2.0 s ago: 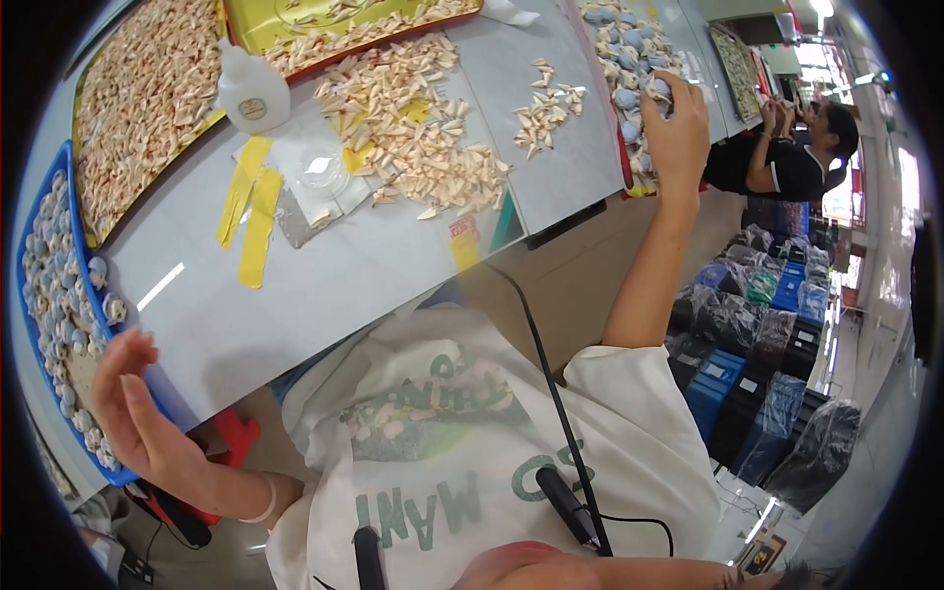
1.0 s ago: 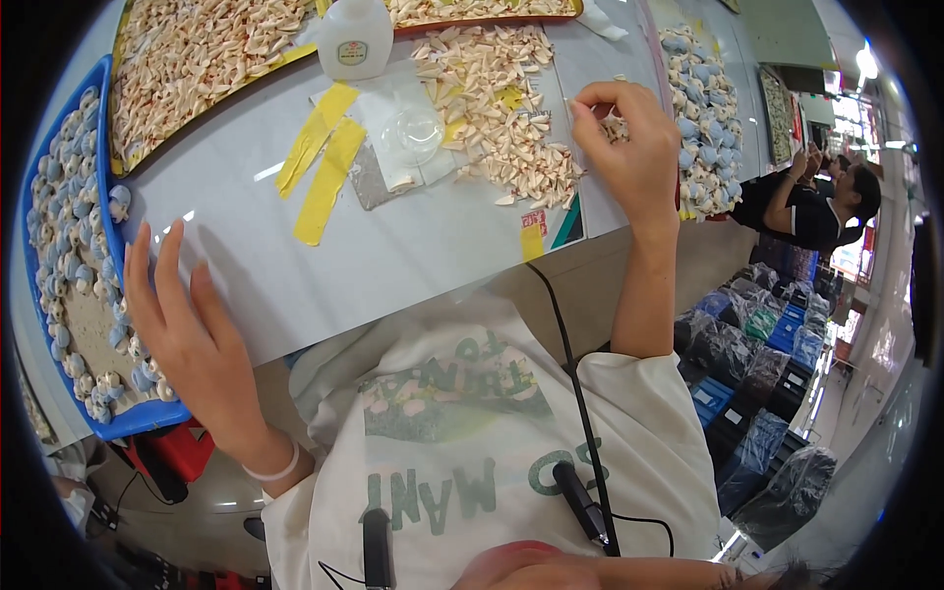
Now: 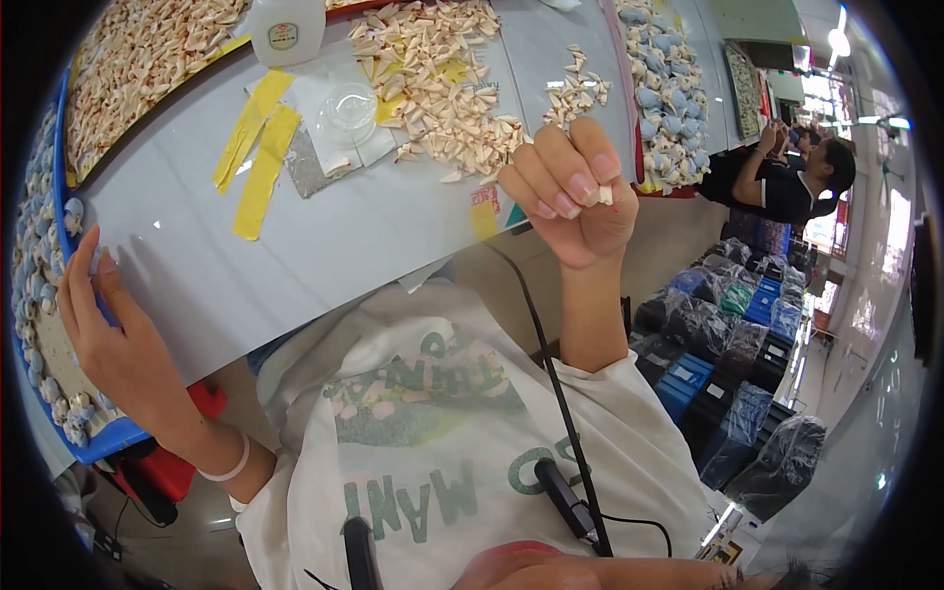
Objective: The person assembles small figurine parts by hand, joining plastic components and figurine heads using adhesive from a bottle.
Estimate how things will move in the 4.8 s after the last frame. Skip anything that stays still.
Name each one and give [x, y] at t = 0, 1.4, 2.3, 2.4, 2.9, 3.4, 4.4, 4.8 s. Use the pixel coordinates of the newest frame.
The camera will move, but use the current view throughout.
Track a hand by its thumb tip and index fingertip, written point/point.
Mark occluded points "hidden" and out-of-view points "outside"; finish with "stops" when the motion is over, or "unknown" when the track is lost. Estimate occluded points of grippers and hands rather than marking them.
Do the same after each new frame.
blue-haired figurine head: [100, 261] [100, 261] [151, 259] [208, 281] [296, 261] [277, 239] [294, 303] [347, 342]
small cream plastic ear piece: [605, 195] hidden [571, 103] [583, 101] [336, 108] [360, 117] [359, 298] hidden
left hand: [99, 265]/[94, 233] [160, 222]/[105, 201] [172, 268]/[144, 240] [220, 285]/[183, 247] [341, 304]/[312, 233] [316, 290]/[319, 224] [324, 344]/[300, 252] [381, 366]/[348, 296]
right hand: [618, 194]/[611, 185] [501, 72]/[506, 63] [580, 107]/[584, 90] [583, 104]/[589, 86] [362, 96]/[355, 73] [386, 88]/[363, 80] [362, 312]/[370, 266] [376, 330]/[397, 305]

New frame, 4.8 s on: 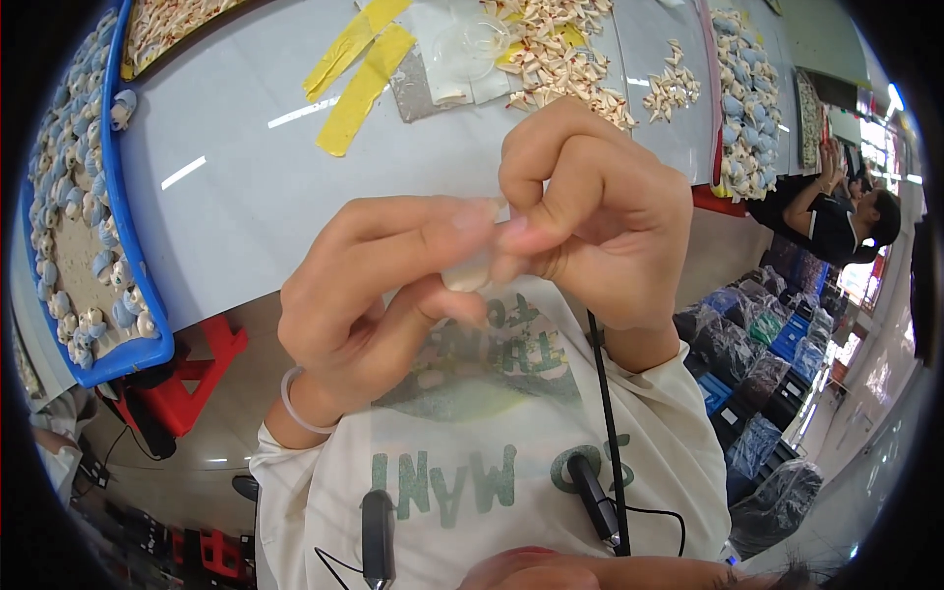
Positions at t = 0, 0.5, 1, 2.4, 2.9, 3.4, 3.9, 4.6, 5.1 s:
blue-haired figurine head: [466, 265] [485, 267] [499, 255] [752, 112] hidden hidden hidden hidden hidden
blue-haired figurine head: [124, 108] [124, 108] [124, 108] [124, 108] [124, 108] [112, 107] [377, 173] [420, 165] [433, 176]
small cream plastic ear piece: hidden hidden hidden hidden hidden [649, 64] [664, 85] [538, 41] [483, 29]
left hand: [483, 307]/[464, 219] [486, 304]/[475, 210] [510, 307]/[485, 205] [201, 107]/[164, 64] [181, 126]/[145, 94] [169, 121]/[155, 93] [421, 233]/[365, 163] [451, 208]/[428, 141] [441, 201]/[441, 135]
right hand: [483, 265]/[521, 238] [504, 265]/[531, 235] [523, 240]/[553, 222] [711, 83]/[721, 68] [613, 49]/[619, 44] [659, 67]/[661, 55] [663, 86]/[667, 65] [559, 47]/[556, 29] [518, 29]/[494, 4]

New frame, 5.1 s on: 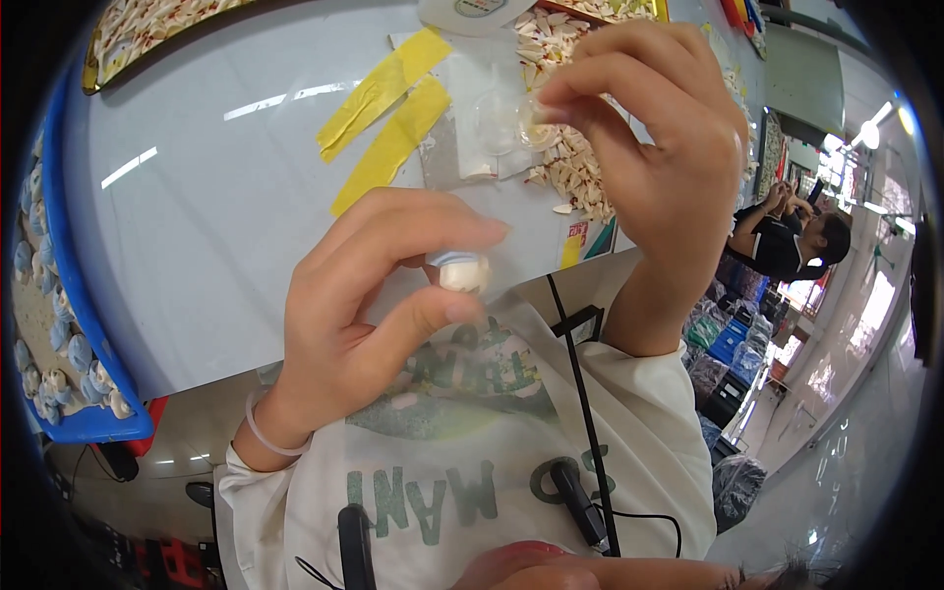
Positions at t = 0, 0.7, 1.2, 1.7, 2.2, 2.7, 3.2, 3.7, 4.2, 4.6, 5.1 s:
white plastic glue bottle: [475, 12] [475, 12] [475, 12] [475, 12] [475, 12] [475, 12] [475, 12] outside [691, 134] [669, 123] [672, 120]
blue-haired figurine head: [460, 270] [493, 345] [525, 422] [537, 447] [710, 246] [740, 191] hidden hidden hidden hidden hidden
small cream plastic ear piece: [537, 111] [540, 335] hidden hidden hidden hidden hidden hidden hidden hidden hidden
left hand: [472, 303]/[476, 232] [484, 375]/[467, 261] [512, 420]/[506, 376] [516, 468]/[510, 399] [526, 419]/[558, 416] unknown
right hand: [569, 116]/[563, 92] [549, 337]/[576, 291] [513, 405]/[554, 374] [523, 415]/[566, 406] [581, 447]/[559, 373] [743, 188]/[744, 180] [754, 159]/[767, 156] outside [718, 138]/[669, 63] [676, 139]/[663, 80] [671, 117]/[671, 81]

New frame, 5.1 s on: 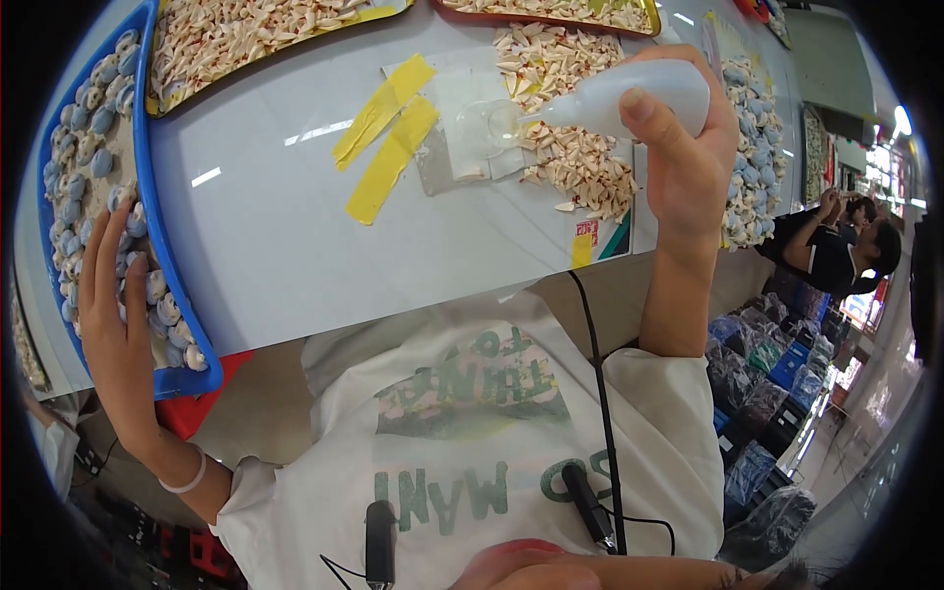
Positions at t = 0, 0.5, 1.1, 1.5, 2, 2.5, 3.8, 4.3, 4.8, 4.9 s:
white plastic glue bottle: [634, 100] [637, 103] [620, 119] [621, 118] [644, 110] [511, 24] [417, 19] stops
blue-haired figurine head: hidden hidden hidden hidden hidden hidden [184, 373] [335, 264] [347, 249] [347, 246]
left hand: [129, 259]/[124, 208] [132, 267]/[119, 229] [124, 259]/[105, 231] [123, 263]/[107, 233] [124, 265]/[109, 237] [135, 314]/[121, 283] [187, 419]/[154, 363] [378, 270]/[379, 229] [393, 261]/[391, 197] [396, 261]/[393, 196]
right hand: [626, 96]/[632, 66] [625, 100]/[634, 68] [624, 120]/[623, 100] [608, 120]/[623, 96] [649, 112]/[651, 83] [515, 16]/outside [627, 135]/[622, 105] [676, 178]/[680, 155] [674, 164]/[675, 156] [677, 162]/[678, 156]

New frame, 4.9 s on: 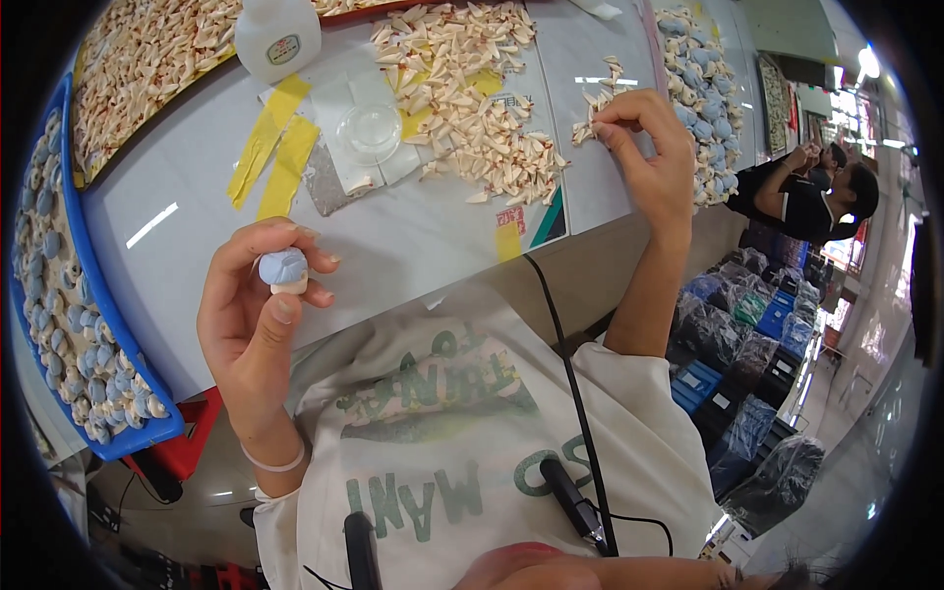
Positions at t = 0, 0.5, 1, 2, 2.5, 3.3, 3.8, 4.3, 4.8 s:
blue-haired figurine head: [283, 271] [280, 279] [292, 298] [282, 300] [326, 327] [191, 252] [197, 238] stops
blue-haired figurine head: hidden hidden hidden hidden hidden hidden hidden [92, 373] [127, 417]
small cream plastic ear piece: [594, 127] [581, 125] [558, 122] [392, 116] [351, 321] hidden hidden hidden hidden
left hand: [287, 297]/[285, 227] [298, 323]/[277, 236] [334, 338]/[301, 266] [328, 353]/[304, 256] [373, 369]/[321, 286] [212, 262]/[185, 229] [98, 392]/[82, 384] [96, 367]/[86, 354] [127, 442]/[110, 394]
right hand: [612, 126]/[612, 119] [638, 149]/[643, 137] [560, 127]/[575, 109] [405, 118]/[410, 95] [361, 321]/[360, 295] [605, 122]/[607, 103] [581, 128]/[585, 115] [625, 131]/[624, 112] [634, 131]/[636, 109]

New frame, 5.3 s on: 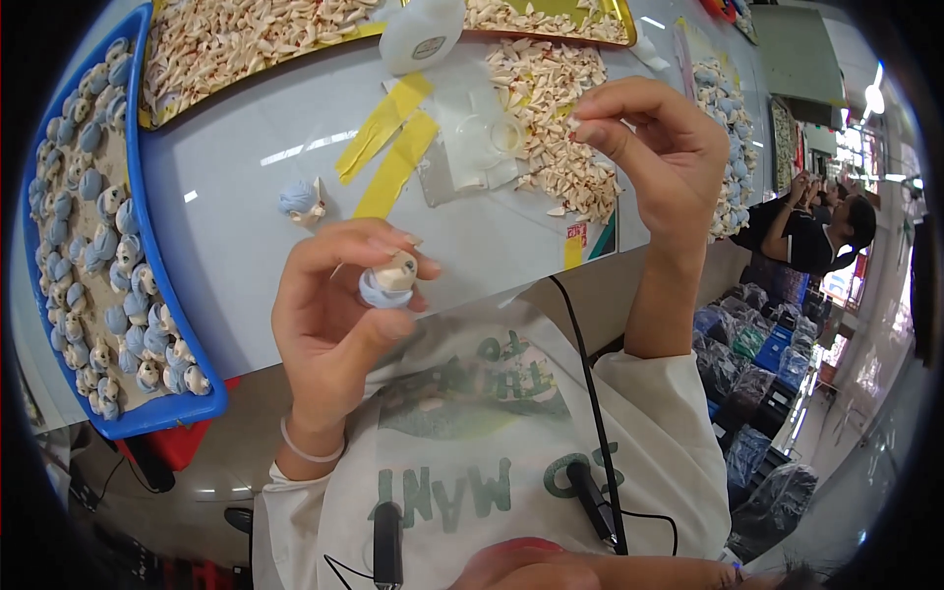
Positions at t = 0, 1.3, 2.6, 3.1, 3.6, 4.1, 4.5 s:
blue-haired figurine head: [388, 280] [431, 302] hidden [349, 253] [279, 213] stops
blue-haired figurine head: hidden hidden hidden hidden hidden [120, 329] [165, 416]
small cream plastic ear piece: [572, 124] [570, 236] hidden hidden hidden hidden hidden
small cream plastic ear piece: hidden hidden hidden hidden hidden [678, 163] [662, 152]
left hand: [406, 321]/[386, 257] [434, 337]/[430, 285] [474, 342]/[475, 307] [376, 267]/[357, 225] [95, 349]/[75, 330] [137, 325]/[112, 297] [174, 451]/[162, 421]
right hand: [587, 125]/[592, 111] [569, 246]/[586, 223] [492, 332]/[512, 336] [632, 187]/[643, 167] [648, 159]/[651, 154] [681, 169]/[685, 159] [674, 157]/[678, 146]

